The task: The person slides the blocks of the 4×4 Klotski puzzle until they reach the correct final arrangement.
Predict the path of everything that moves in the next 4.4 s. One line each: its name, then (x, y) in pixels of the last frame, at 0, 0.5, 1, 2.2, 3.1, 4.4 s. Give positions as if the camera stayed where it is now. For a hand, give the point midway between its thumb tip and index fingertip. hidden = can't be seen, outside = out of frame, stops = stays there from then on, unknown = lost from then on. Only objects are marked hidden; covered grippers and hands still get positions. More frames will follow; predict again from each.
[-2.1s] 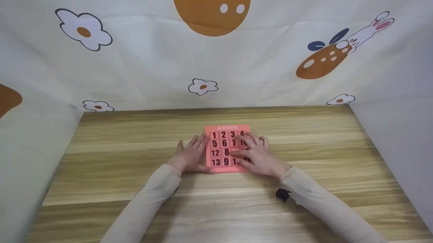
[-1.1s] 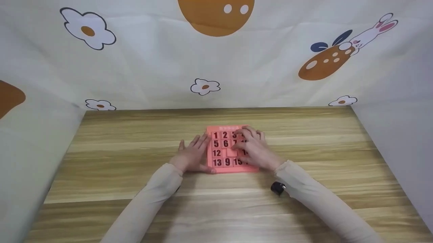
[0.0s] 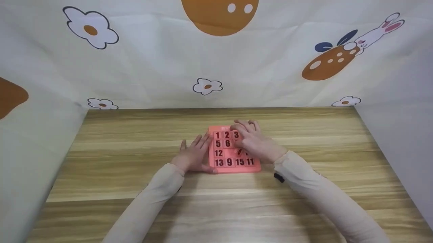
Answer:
pink number 8 tile: hidden (232, 153) (237, 153) (248, 152) stops
pink number 7 tile: (239, 152) (238, 147) (237, 143) stops
pink number 14 tile: (249, 152) (249, 152) (249, 152) (249, 152) (249, 157) (250, 161)
right hand: (232, 150) (228, 151) (232, 159) (241, 165) (250, 166) (244, 163)

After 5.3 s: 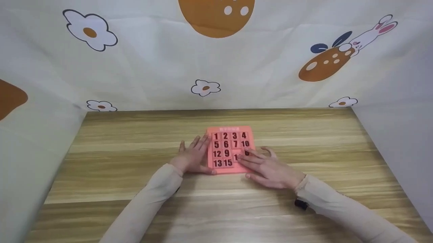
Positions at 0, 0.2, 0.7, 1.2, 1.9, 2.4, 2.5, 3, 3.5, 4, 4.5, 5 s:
pink number 8 tile: (247, 153) (247, 153) (247, 153) (247, 153) (247, 153) (247, 153) (247, 153) hidden hidden hidden (246, 148) (245, 143)
pink number 7 tile: (235, 144) (235, 144) (235, 144) (235, 144) (235, 144) (235, 144) (235, 144) (235, 144) (227, 144) stops
pink number 9 tile: (227, 153) (227, 153) (227, 153) (227, 153) (227, 153) (228, 163) stops
pink number 15 tile: (228, 163) (228, 163) (228, 163) (228, 162) hidden hidden hidden hidden hidden (238, 162) stops
pink number 10 tile: (246, 144) (246, 144) (246, 144) (246, 144) (246, 144) (246, 144) (246, 144) (246, 144) (242, 144) (236, 144) stops
right hand: (239, 169) (239, 164) (249, 172) (231, 173) (229, 167) (225, 172) (225, 172) (224, 164) (225, 155) (237, 153) (248, 157) (239, 163)

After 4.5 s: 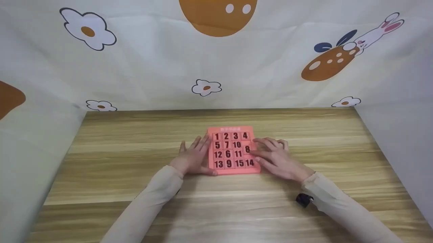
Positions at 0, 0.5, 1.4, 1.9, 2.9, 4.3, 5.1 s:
pink number 7 tile: (227, 145) (227, 145) (227, 145) (237, 145) stops
pink number 9 tile: (229, 163) (229, 163) (229, 163) (229, 163) (229, 163) (229, 156) (219, 156)
pink number 11 tile: (238, 154) (240, 154) hidden hidden (248, 153) stops
right hand: (249, 158) (240, 164) (228, 159) (233, 159) (243, 150) (228, 166) (218, 170)

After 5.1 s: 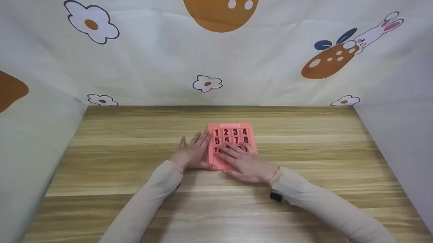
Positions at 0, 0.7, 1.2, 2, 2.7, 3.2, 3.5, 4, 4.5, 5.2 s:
pink number 11 tile: (247, 149) (247, 149) (247, 149) (247, 149) (247, 149) (247, 149) (238, 149) stops
pink number 14 tile: (249, 158) (249, 158) (249, 158) (249, 158) (249, 158) (249, 158) (249, 158) (249, 158) (248, 153) (247, 149)
pink number 10 tile: (238, 149) (238, 149) (237, 149) (236, 148) (226, 147) (223, 145) stops
pink number 12 tile: (218, 151) (219, 160) stops
right hand: (217, 165) (218, 167) (225, 161) (236, 155) (226, 162) (249, 154) (241, 160) (248, 162) (250, 167) (236, 168)

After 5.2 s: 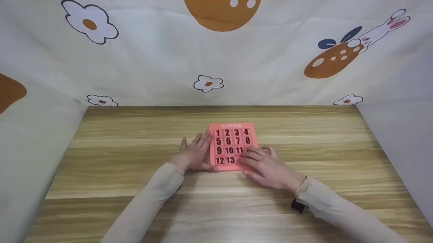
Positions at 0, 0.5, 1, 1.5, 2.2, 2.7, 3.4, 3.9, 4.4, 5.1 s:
pink number 9 tile: (219, 151) (219, 151) (219, 151) (220, 160) stops
pink number 11 tile: (239, 150) (239, 150) (239, 150) (239, 150) (239, 150) (230, 151) (230, 151) (230, 151) (231, 151) (240, 150)
pink number 12 tile: (220, 161) (220, 161) (230, 160) stops
right hand: (237, 169) (228, 170) (229, 172) (217, 170) (230, 156) (232, 160) (243, 172) (240, 170) (230, 162) (240, 159)

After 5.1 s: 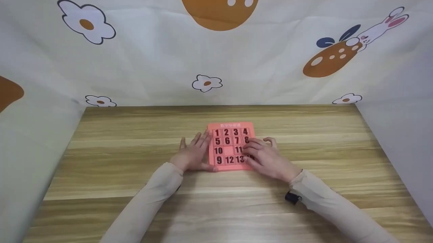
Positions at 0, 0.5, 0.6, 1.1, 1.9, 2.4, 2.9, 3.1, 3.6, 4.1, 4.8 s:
pink number 10 tile: (219, 151) (219, 151) (219, 151) (219, 151) (228, 150) (228, 150) (218, 151) stops
right hand: (240, 158) (240, 158) (238, 158) (219, 162) (232, 157) (240, 154) (224, 161) (231, 156) (235, 166) (237, 163) (240, 168)

